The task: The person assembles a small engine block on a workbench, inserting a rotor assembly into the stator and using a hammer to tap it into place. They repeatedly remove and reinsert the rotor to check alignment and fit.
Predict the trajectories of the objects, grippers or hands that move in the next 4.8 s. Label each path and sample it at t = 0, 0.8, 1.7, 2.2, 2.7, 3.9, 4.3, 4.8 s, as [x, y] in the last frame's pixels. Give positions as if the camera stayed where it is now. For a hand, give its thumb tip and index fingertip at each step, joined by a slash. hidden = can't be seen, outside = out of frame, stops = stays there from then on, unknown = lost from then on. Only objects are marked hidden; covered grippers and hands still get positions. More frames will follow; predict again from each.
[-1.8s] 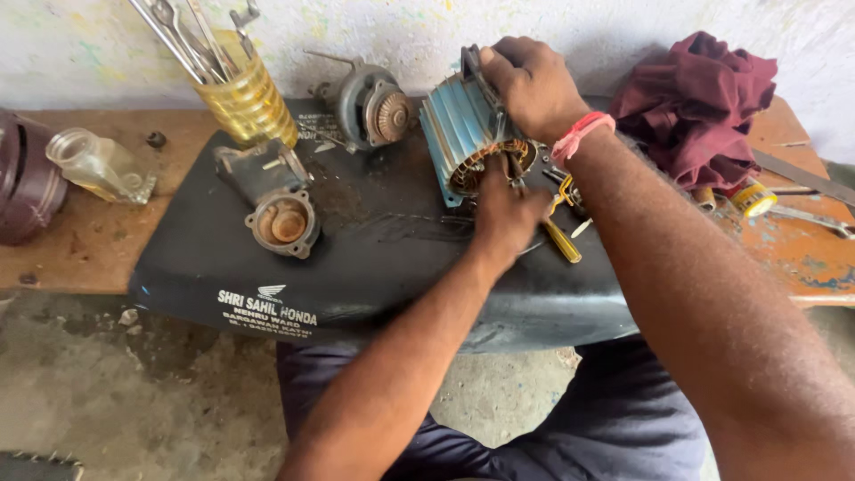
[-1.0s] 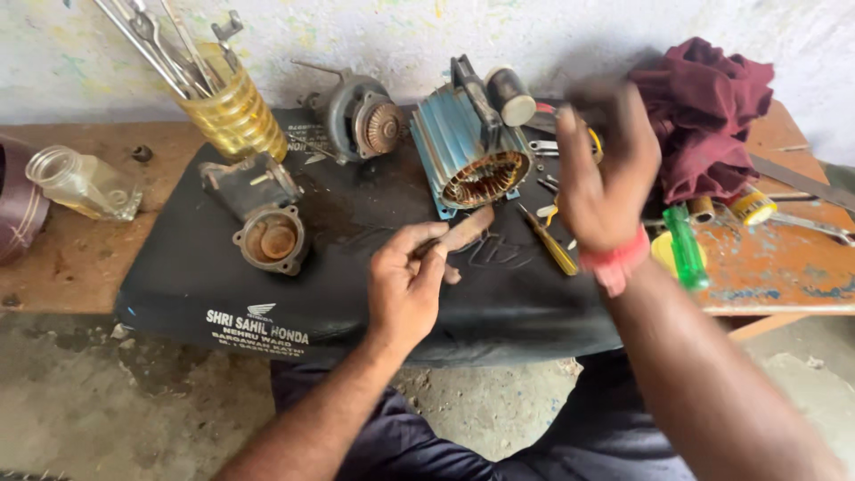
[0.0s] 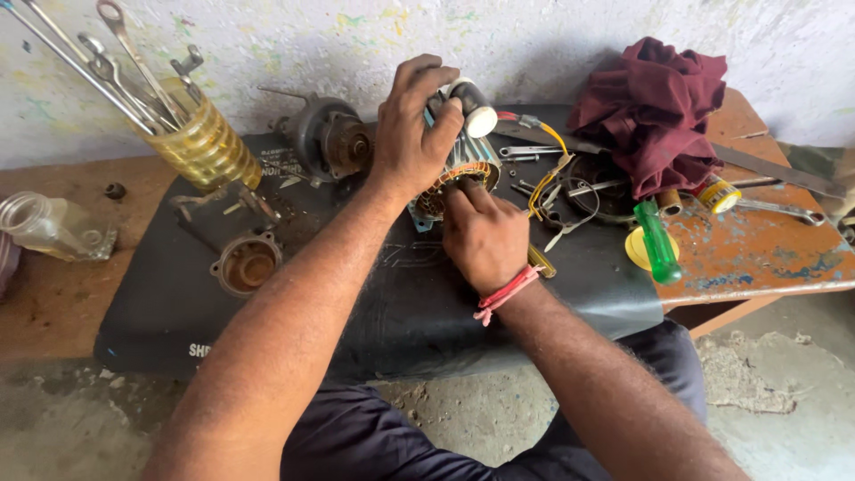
right hand: [453, 206]/[449, 191] [452, 227]/[446, 195] [455, 221]/[446, 186] [456, 231]/[460, 218] [456, 231]/[443, 187] [459, 223]/[441, 179] [452, 224]/[442, 190] [453, 227]/[442, 190]

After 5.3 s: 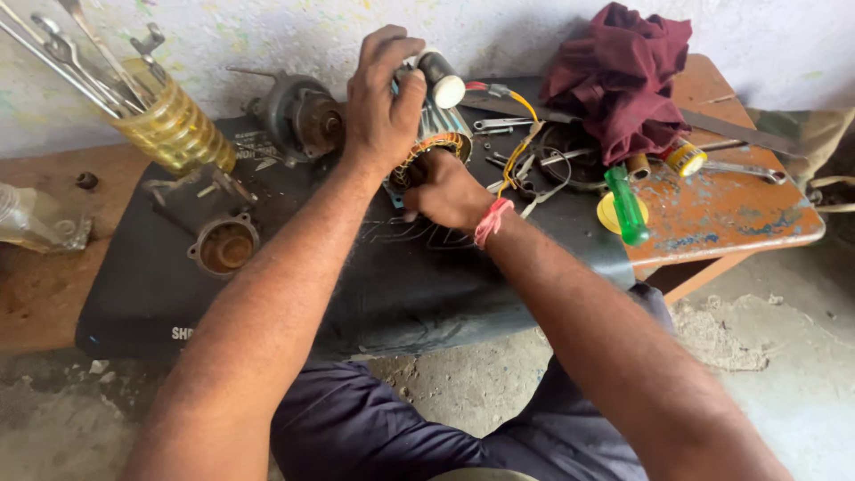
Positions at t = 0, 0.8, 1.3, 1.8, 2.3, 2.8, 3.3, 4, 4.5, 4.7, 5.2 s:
brown strip of sandpaper: hidden [431, 169] [425, 167] [421, 191] hidden hidden hidden hidden hidden hidden hidden
right hand: [418, 207]/[409, 184] [445, 178]/[439, 159] [433, 176]/[423, 152] [420, 212]/[406, 174] [416, 220]/[416, 184] [419, 211]/[418, 182] [423, 213]/[425, 187] [427, 217]/[424, 174] [431, 219]/[438, 199] [427, 218]/[417, 170] [431, 215]/[435, 198]

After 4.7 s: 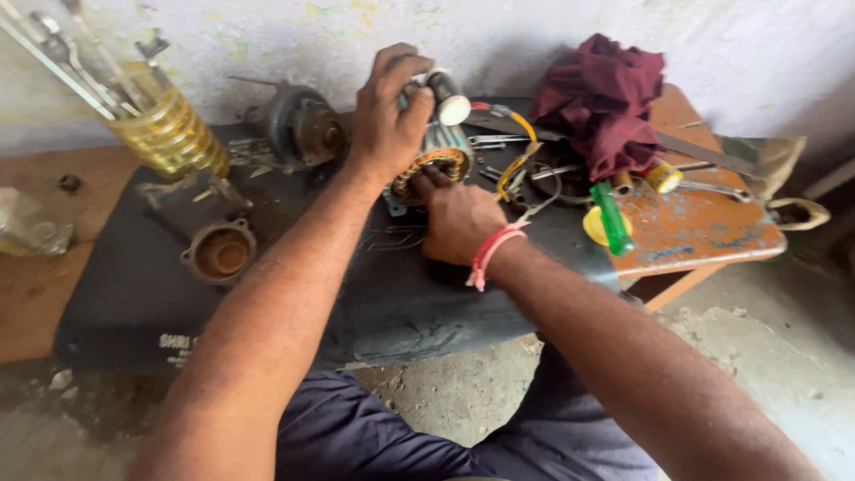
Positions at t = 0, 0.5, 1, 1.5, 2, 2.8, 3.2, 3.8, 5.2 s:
blue finned motor stator with copper windings: [426, 144] [418, 141] [426, 143] [420, 145] [424, 146] [422, 147] [422, 146] [405, 151] [397, 105]
left hand: [418, 89]/[422, 68] [419, 89]/[424, 67] [419, 89]/[420, 68] [418, 93]/[423, 70] [420, 92]/[422, 68] [420, 95]/[423, 71] [424, 86]/[426, 65] [384, 215]/[372, 174] [418, 66]/[391, 30]
right hand: [424, 223]/[414, 176] [426, 220]/[430, 204] [429, 216]/[417, 178] [428, 218]/[432, 207] [429, 218]/[419, 182] [426, 215]/[426, 202] [432, 207]/[437, 202] [589, 179]/[580, 166] [434, 203]/[426, 159]

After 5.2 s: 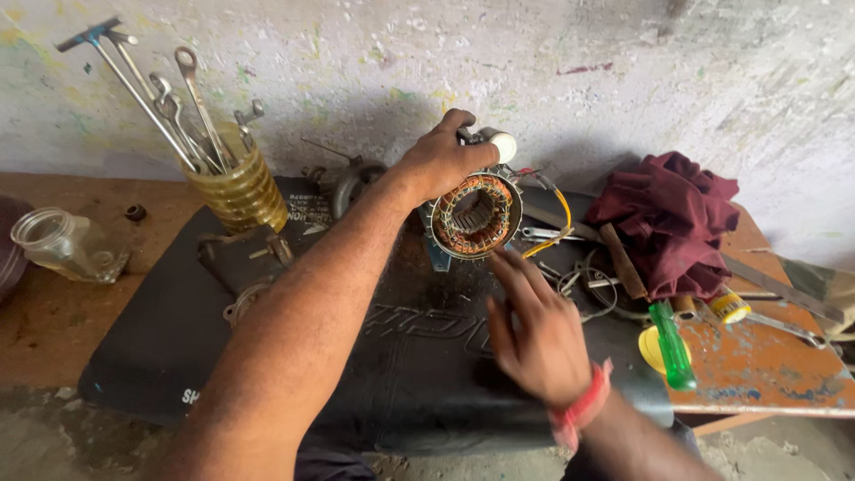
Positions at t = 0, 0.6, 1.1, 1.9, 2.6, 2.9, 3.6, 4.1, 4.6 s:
blue finned motor stator with copper windings: [472, 200] [473, 252] [520, 331] stops
rotor assembly with grey end cover and impeller: [355, 187] [355, 187] [355, 187] [378, 208] [385, 265] [439, 318] [513, 326] [483, 318] [436, 279]
left hand: [493, 159]/[468, 118] [529, 241]/[501, 145] [434, 171]/[426, 155] [375, 160]/[358, 180] [374, 238]/[346, 260] [474, 323]/[422, 328] [421, 311]/[379, 227] [469, 295]/[411, 220] [338, 243]/[412, 221]
right hand: [494, 303]/[494, 258] [527, 301]/[508, 281] [534, 351]/[536, 334] [531, 354]/[534, 342] [537, 371]/[540, 351] [522, 431]/[500, 316] [613, 345]/[488, 318] [585, 341]/[502, 299] [450, 354]/[520, 236]

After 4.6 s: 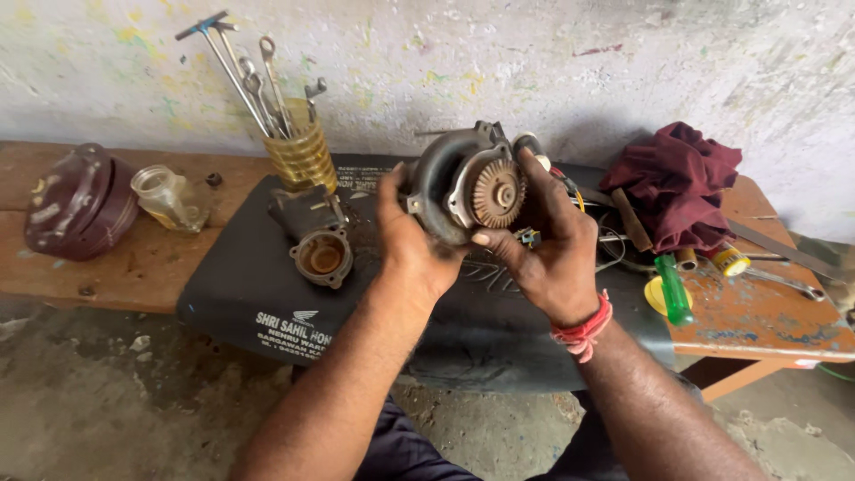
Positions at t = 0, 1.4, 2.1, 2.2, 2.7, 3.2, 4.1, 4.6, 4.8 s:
rotor assembly with grey end cover and impeller: [465, 184] [448, 199] [472, 195] [477, 200] [509, 186] [494, 195] [549, 286] [539, 276] [535, 267]
left hand: [393, 171]/[448, 158] [373, 200]/[428, 173] [405, 186]/[412, 176] [415, 184]/[419, 174] [462, 191]/[417, 142] [445, 194]/[476, 183] [505, 250]/[537, 264] [496, 242]/[524, 258] [493, 235]/[518, 254]
right hand: [474, 241]/[524, 152] [454, 282]/[492, 213] [468, 276]/[530, 194] [461, 278]/[535, 184] [504, 238]/[511, 197] [549, 256]/[500, 216] [587, 328]/[572, 271] [573, 309]/[560, 266] [568, 296]/[556, 257]

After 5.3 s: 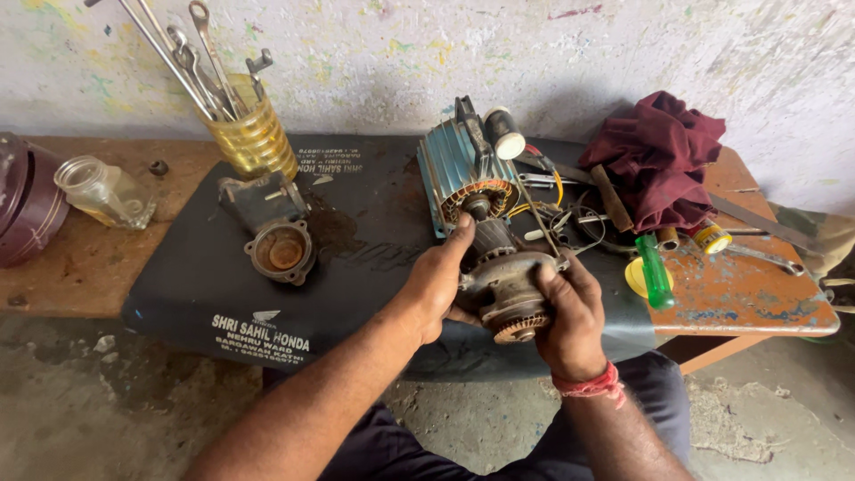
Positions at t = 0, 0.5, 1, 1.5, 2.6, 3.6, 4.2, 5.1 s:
rotor assembly with grey end cover and impeller: [506, 273] [513, 280] [531, 266] [538, 255] [524, 239] [506, 224] [495, 214] [490, 200]
left hand: [463, 217]/[488, 248] [462, 149]/[519, 117] [454, 126]/[478, 103] [471, 123]/[481, 110] [479, 119]/[482, 108] [456, 129]/[484, 112] [460, 129]/[482, 113] [461, 119]/[477, 108]
right hand: [551, 267]/[536, 248] [563, 273]/[537, 265] [585, 249]/[551, 241] [594, 225]/[562, 228] [574, 201]/[546, 210] [555, 193]/[529, 197] [538, 181]/[518, 186] [530, 163]/[515, 168]

